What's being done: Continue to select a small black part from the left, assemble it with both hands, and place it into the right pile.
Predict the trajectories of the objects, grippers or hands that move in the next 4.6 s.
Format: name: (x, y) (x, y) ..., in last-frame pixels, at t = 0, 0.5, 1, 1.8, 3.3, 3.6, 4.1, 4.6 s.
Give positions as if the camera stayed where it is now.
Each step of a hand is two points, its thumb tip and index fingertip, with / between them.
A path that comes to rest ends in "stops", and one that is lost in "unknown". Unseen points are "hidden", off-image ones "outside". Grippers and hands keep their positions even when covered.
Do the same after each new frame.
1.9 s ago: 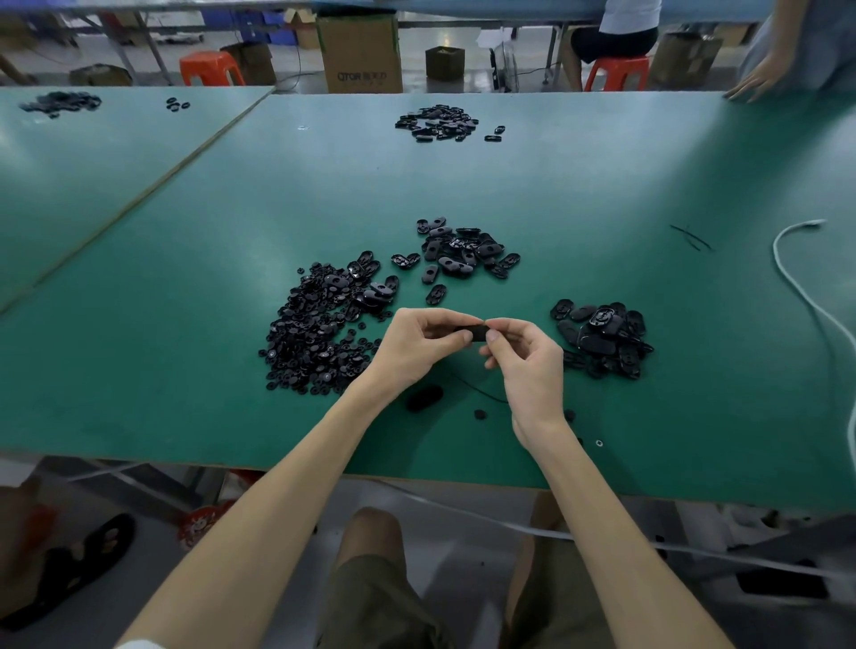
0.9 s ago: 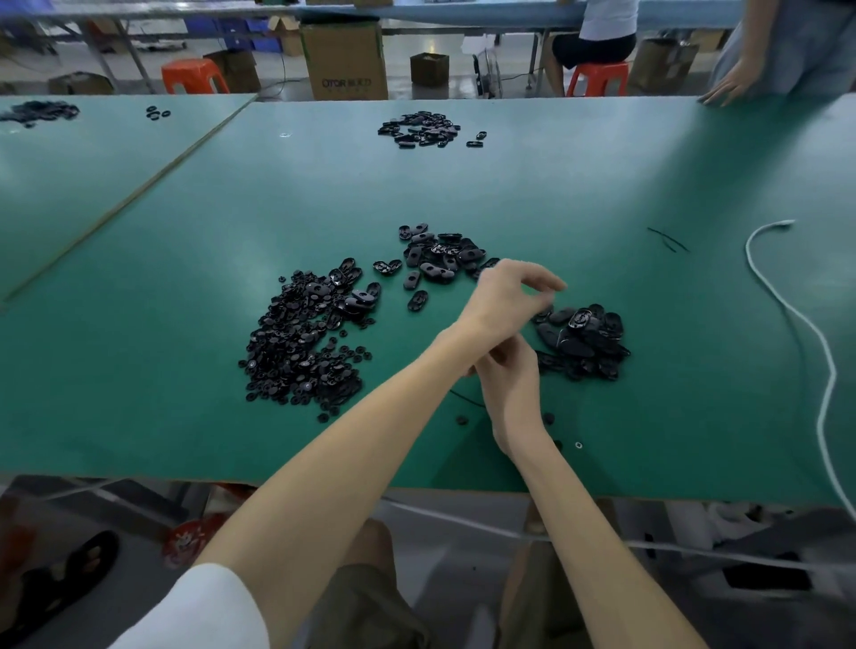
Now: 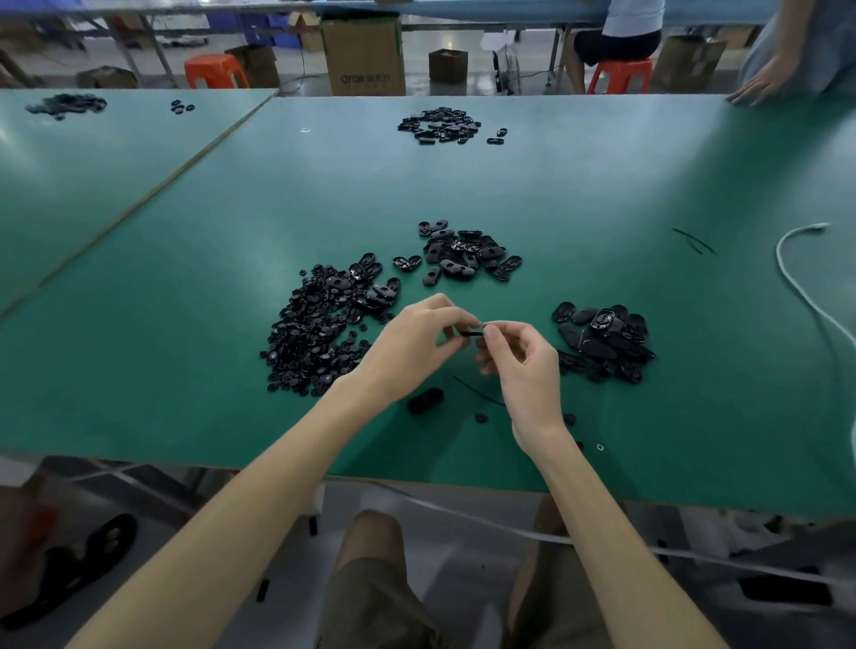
left hand: (462, 338)/(474, 326) (378, 317)/(386, 311) (385, 315)/(381, 312) (462, 316)/(459, 320) (473, 334)/(459, 324) (474, 337)/(473, 326) (476, 348)/(475, 333) (472, 340)/(480, 328)
right hand: (489, 330)/(485, 330) (485, 342)/(485, 332) (485, 343)/(485, 333) (483, 341)/(489, 332) (476, 341)/(483, 332) (478, 343)/(480, 331) (489, 338)/(483, 332) (502, 329)/(496, 328)

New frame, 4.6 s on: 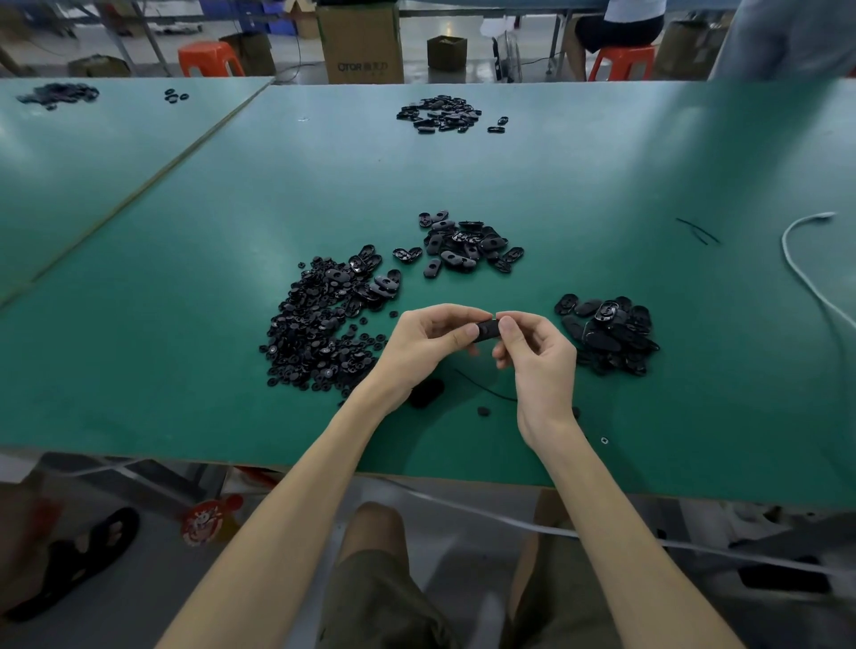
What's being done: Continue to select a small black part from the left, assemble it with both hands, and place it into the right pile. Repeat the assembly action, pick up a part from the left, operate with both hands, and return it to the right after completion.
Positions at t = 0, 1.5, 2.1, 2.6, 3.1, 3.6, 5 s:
black oval plastic shell: (487, 329) (478, 333) (484, 324) (607, 305) hidden hidden hidden
black oval plastic shell: (432, 268) (432, 268) (432, 268) (432, 268) (430, 263) (436, 305) (467, 333)
left hand: (474, 332)/(483, 321) (470, 339)/(478, 329) (473, 332)/(482, 317) (603, 298)/(601, 291) (448, 282)/(440, 266) (441, 310)/(427, 295) (387, 306)/(391, 305)
right hand: (505, 321)/(499, 320) (489, 328)/(490, 327) (501, 324)/(498, 320) (508, 336)/(505, 323) (502, 333)/(501, 316) (478, 339)/(473, 325) (484, 334)/(481, 330)

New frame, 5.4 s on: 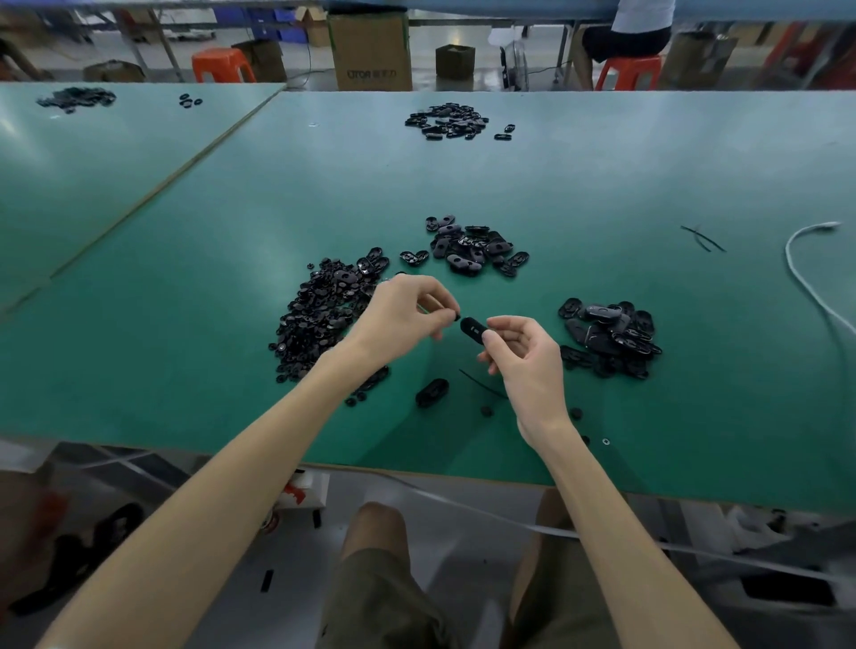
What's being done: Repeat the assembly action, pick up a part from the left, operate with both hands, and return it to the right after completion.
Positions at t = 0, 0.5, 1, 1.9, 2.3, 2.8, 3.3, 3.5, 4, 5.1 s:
black oval plastic shell: (475, 331) (475, 327) (490, 316) (486, 322) (482, 322) (468, 312) (470, 330) (475, 320) (478, 332) (472, 337)
left hand: (448, 314)/(452, 314) (466, 315)/(466, 311) (475, 323)/(475, 315) (473, 325)/(468, 318) (475, 324)/(469, 322) (461, 317)/(460, 313) (465, 321)/(463, 315) (472, 319)/(473, 318) (467, 340)/(480, 323) (459, 343)/(477, 332)
right hand: (488, 335)/(490, 327) (486, 336)/(483, 324) (495, 329)/(495, 309) (486, 335)/(490, 332) (482, 334)/(486, 333) (484, 325)/(469, 329) (474, 336)/(480, 333) (472, 337)/(482, 339) (493, 326)/(491, 331) (482, 330)/(479, 342)

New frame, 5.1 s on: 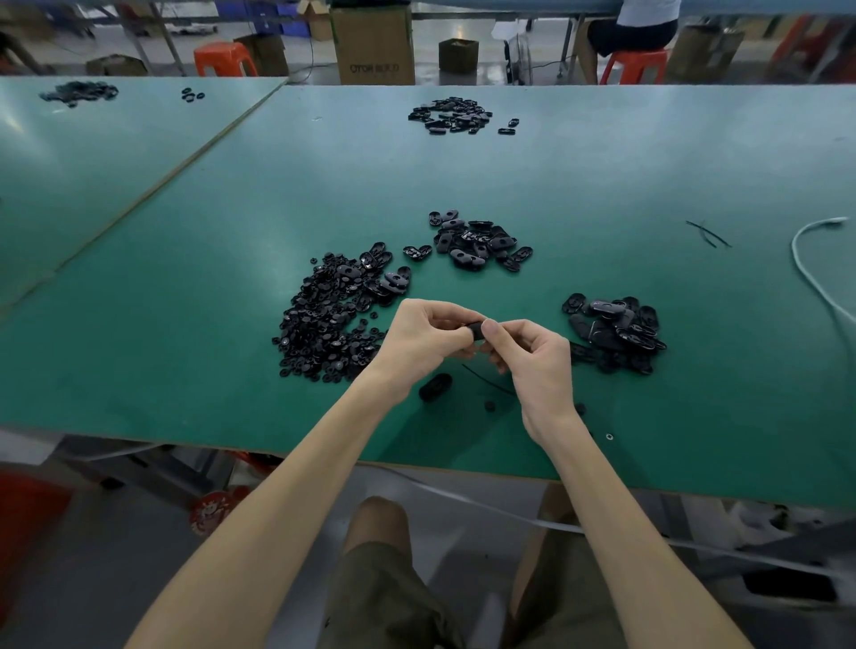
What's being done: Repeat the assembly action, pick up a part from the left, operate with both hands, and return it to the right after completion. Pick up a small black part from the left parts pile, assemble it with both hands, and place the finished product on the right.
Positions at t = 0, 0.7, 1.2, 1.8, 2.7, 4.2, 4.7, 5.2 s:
black oval plastic shell: (476, 331) (489, 322) (609, 309) hidden hidden hidden hidden hidden
black oval plastic shell: hidden hidden hidden hidden (459, 315) (483, 315) (476, 318) (471, 322)
left hand: (463, 338)/(481, 326) (478, 328)/(487, 316) (607, 310)/(611, 301) (404, 272)/(420, 253) (451, 320)/(438, 313) (464, 329)/(461, 326) stops
right hand: (486, 324)/(483, 336) (503, 314)/(494, 328) (509, 337)/(497, 334) (495, 331)/(484, 330) (481, 327)/(481, 322) (490, 326)/(494, 330) (480, 334)/(485, 333) (474, 343)/(481, 344)

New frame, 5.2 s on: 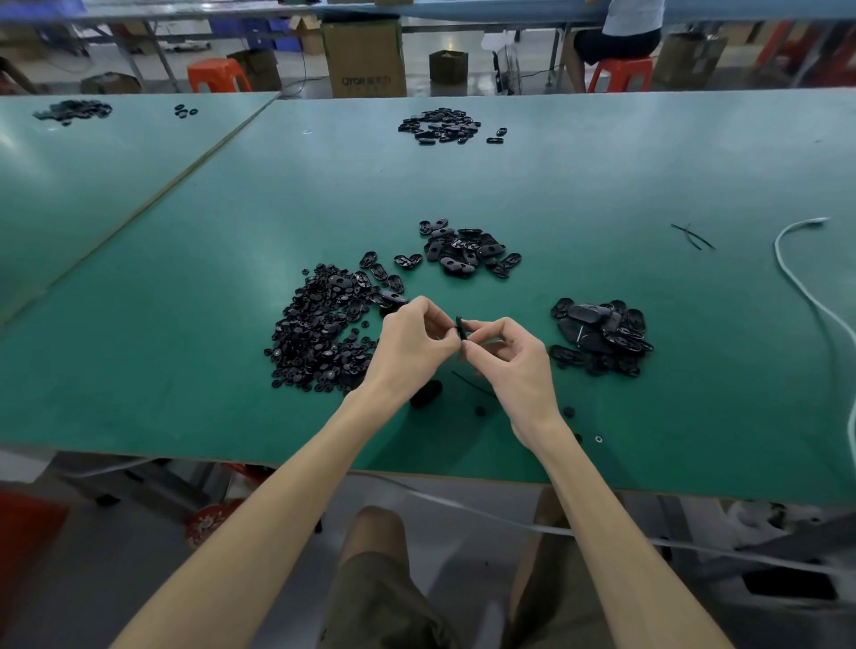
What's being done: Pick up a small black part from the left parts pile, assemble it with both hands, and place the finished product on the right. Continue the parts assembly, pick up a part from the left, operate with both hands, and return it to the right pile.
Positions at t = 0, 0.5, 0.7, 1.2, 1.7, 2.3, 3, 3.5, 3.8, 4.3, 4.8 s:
black oval plastic shell: (460, 329) (461, 326) (458, 330) (467, 333) (467, 339) (467, 339) (472, 339) (524, 298) (611, 318) (666, 385) (666, 385)
left hand: (451, 333)/(447, 331) (463, 331)/(446, 319) (463, 335)/(454, 329) (456, 336)/(468, 330) (458, 345)/(465, 338) (460, 348)/(463, 339) (463, 348)/(465, 337) (516, 302)/(517, 290) (590, 305)/(592, 287) (384, 301)/(388, 290) (403, 302)/(402, 286)
right hand: (464, 349)/(471, 350) (473, 339)/(478, 342) (475, 335)/(476, 337) (483, 328)/(484, 332) (478, 333)/(482, 336) (477, 335)/(481, 338) (481, 334)/(484, 337) (490, 333)/(486, 330) (492, 345)/(486, 346) (487, 341)/(481, 331) (488, 342)/(482, 333)

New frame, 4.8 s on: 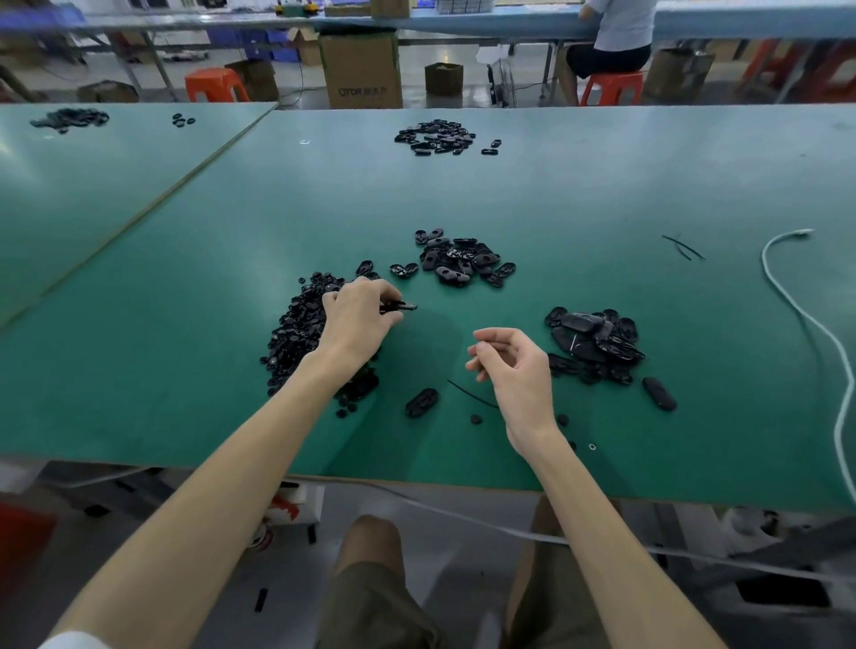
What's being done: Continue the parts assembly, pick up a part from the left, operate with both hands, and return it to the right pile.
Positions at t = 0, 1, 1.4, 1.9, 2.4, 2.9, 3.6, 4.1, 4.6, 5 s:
black oval plastic shell: (399, 305) (465, 338) (466, 339) (463, 340) (463, 339) (462, 339) (457, 346) (458, 348) (462, 350) (464, 350)
black oval plastic shell: (389, 309) (400, 323) (395, 327) (389, 332) (389, 332) hidden hidden hidden hidden hidden
left hand: (399, 311)/(398, 295) (405, 328)/(414, 314) (448, 334)/(448, 335) (364, 342)/(361, 337) (374, 340)/(371, 341) (399, 322)/(393, 323) (444, 346)/(439, 334) (449, 348)/(451, 338) (457, 359)/(456, 346) (454, 356)/(454, 350)

